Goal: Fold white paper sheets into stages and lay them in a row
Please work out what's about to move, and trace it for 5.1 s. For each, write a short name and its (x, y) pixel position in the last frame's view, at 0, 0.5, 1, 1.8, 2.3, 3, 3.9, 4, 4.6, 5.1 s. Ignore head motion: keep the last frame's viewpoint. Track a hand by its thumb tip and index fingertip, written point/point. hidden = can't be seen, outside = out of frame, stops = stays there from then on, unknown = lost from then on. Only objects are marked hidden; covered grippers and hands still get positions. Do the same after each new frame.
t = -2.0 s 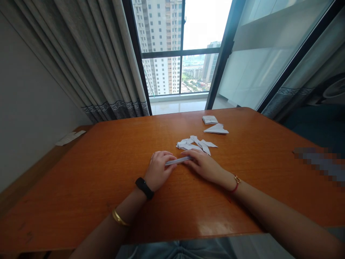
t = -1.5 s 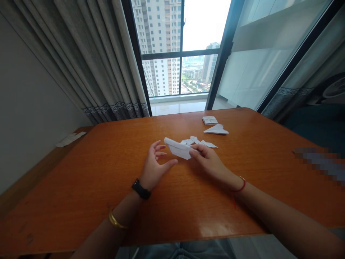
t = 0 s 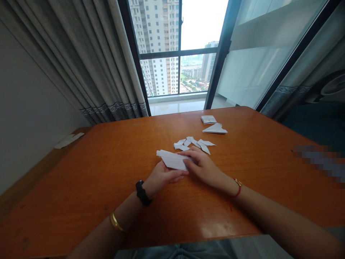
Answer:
stack of long folded white papers: (174, 160) (175, 155) (177, 163) (176, 161) (175, 162) (221, 133) (216, 141) (216, 141) (215, 142) (219, 141)
white folded paper butterfly: (204, 145) (204, 145) (204, 145) (204, 145) (204, 145) (204, 145) hidden hidden (160, 178) (154, 177)
white folded paper butterfly: (191, 140) (191, 140) (191, 140) (191, 140) (191, 140) (191, 140) (166, 158) stops
left hand: (185, 172)/(183, 159) (174, 160)/(163, 143) (174, 168)/(172, 166) (170, 165)/(170, 164) (172, 164)/(169, 164) (175, 162)/(173, 151) (172, 163)/(173, 159) (173, 163)/(174, 160) (166, 157)/(166, 155) (159, 174)/(155, 164)
right hand: (186, 160)/(177, 155) (188, 157)/(183, 154) (186, 162)/(188, 164) (188, 162)/(188, 163) (188, 161)/(188, 163) (228, 132)/(232, 136) (223, 138)/(221, 138) (225, 138)/(223, 137) (213, 145)/(211, 142) (183, 167)/(179, 165)

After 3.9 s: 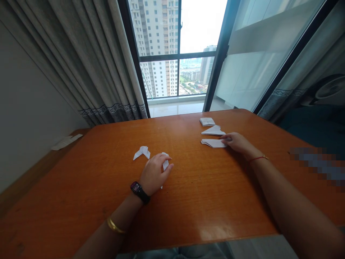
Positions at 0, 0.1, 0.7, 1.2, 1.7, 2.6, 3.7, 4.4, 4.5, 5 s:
white folded paper butterfly: hidden hidden (159, 179) (154, 178) (178, 163) (186, 156) (182, 161) (179, 161) (178, 159) (181, 164)
white folded paper butterfly: (165, 160) (165, 159) (164, 159) (162, 160) (164, 163) (168, 168) (180, 163) (179, 162) (178, 161) (181, 164)
left hand: (172, 164)/(172, 160) (172, 165)/(173, 162) (165, 159)/(166, 156) (158, 176)/(154, 165) (178, 167)/(170, 165) (165, 168)/(170, 158) (179, 163)/(180, 162) (180, 164)/(179, 163) (179, 163)/(179, 161) (180, 168)/(175, 169)
right hand: (222, 140)/(219, 139) (223, 140)/(221, 139) (212, 146)/(210, 144) (183, 169)/(179, 166) (179, 168)/(179, 165) (184, 157)/(188, 161) (181, 163)/(186, 167) (181, 164)/(185, 160) (180, 165)/(183, 163) (184, 165)/(185, 165)

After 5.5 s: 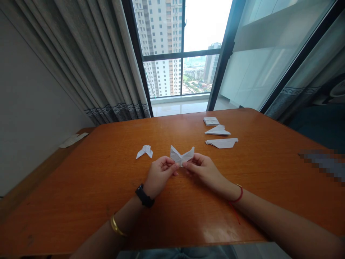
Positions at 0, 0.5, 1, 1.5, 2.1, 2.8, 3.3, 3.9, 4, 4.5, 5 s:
white folded paper butterfly: (145, 151) (143, 151) (153, 153) (154, 157) (166, 156) (182, 159) (171, 157) (182, 161) (181, 160) (180, 161) (179, 166)
white folded paper butterfly: (182, 158) (184, 158) (184, 157) (183, 159) (186, 154) (184, 159) (185, 156) (183, 161) (182, 160) (181, 161) (179, 166)
white folded paper butterfly: (182, 158) (184, 158) (184, 157) (183, 159) (186, 154) (184, 159) (185, 156) (183, 161) (182, 160) (181, 161) (179, 166)
left hand: (181, 165)/(175, 166) (162, 153)/(163, 154) (152, 153)/(155, 149) (153, 158)/(153, 147) (161, 157)/(165, 153) (178, 170)/(182, 166) (169, 157)/(163, 152) (174, 158)/(173, 159) (180, 164)/(174, 160) (181, 165)/(173, 162) (178, 169)/(177, 169)
right hand: (182, 164)/(184, 166) (186, 160)/(186, 162) (184, 161)/(185, 162) (184, 163)/(184, 162) (188, 157)/(188, 157) (183, 164)/(181, 163) (187, 159)/(187, 159) (181, 164)/(183, 166) (181, 165)/(183, 166) (181, 165)/(186, 157) (185, 168)/(184, 168)

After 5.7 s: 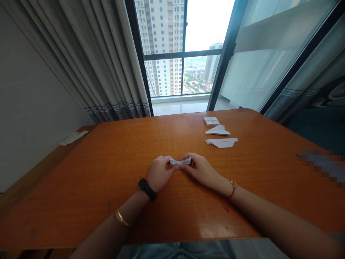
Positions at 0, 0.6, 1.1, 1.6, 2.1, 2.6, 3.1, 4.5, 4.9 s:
white folded paper butterfly: (180, 162) (188, 163) (231, 159) stops
white folded paper butterfly: (180, 162) (188, 163) (231, 159) stops
white folded paper butterfly: (180, 162) (188, 163) (231, 159) stops
left hand: (177, 166)/(174, 168) (186, 170)/(184, 167) (185, 169)/(183, 167) (185, 173)/(185, 167) (184, 173)/(184, 171) (183, 178)/(176, 183) stops
right hand: (182, 166)/(181, 164) (193, 161)/(196, 163) (233, 161)/(234, 156) (235, 155)/(237, 146) (216, 147)/(216, 146) (186, 178)/(186, 180) (185, 179)/(185, 181) (215, 142)/(216, 138) (212, 141)/(212, 138)

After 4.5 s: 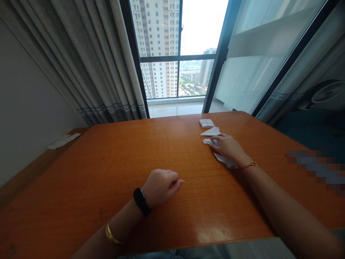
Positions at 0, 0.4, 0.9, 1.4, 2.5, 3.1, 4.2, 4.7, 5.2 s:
white folded paper butterfly: (225, 161) (225, 161) (225, 161) (225, 161) (226, 160) (225, 160) (226, 160) (226, 155) (226, 154)
white folded paper butterfly: (225, 161) (225, 161) (225, 161) (225, 161) (226, 160) (225, 160) (226, 160) (226, 155) (226, 154)
white folded paper butterfly: (225, 161) (225, 161) (225, 161) (225, 161) (226, 160) (225, 160) (226, 160) (226, 155) (226, 154)
right hand: (210, 144)/(211, 140) (208, 143)/(207, 140) (208, 143)/(207, 140) (210, 142)/(207, 141) (236, 170)/(226, 160) (231, 169)/(226, 161) (237, 168)/(228, 162) (236, 163)/(226, 156) unknown

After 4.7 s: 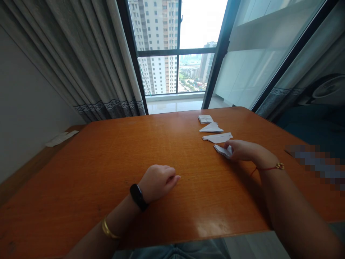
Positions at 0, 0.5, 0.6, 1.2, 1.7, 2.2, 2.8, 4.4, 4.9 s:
left hand: (178, 177)/(169, 183) (178, 177)/(169, 183) (177, 178)/(168, 183) (180, 194)/(169, 191) (182, 205)/(168, 193) stops

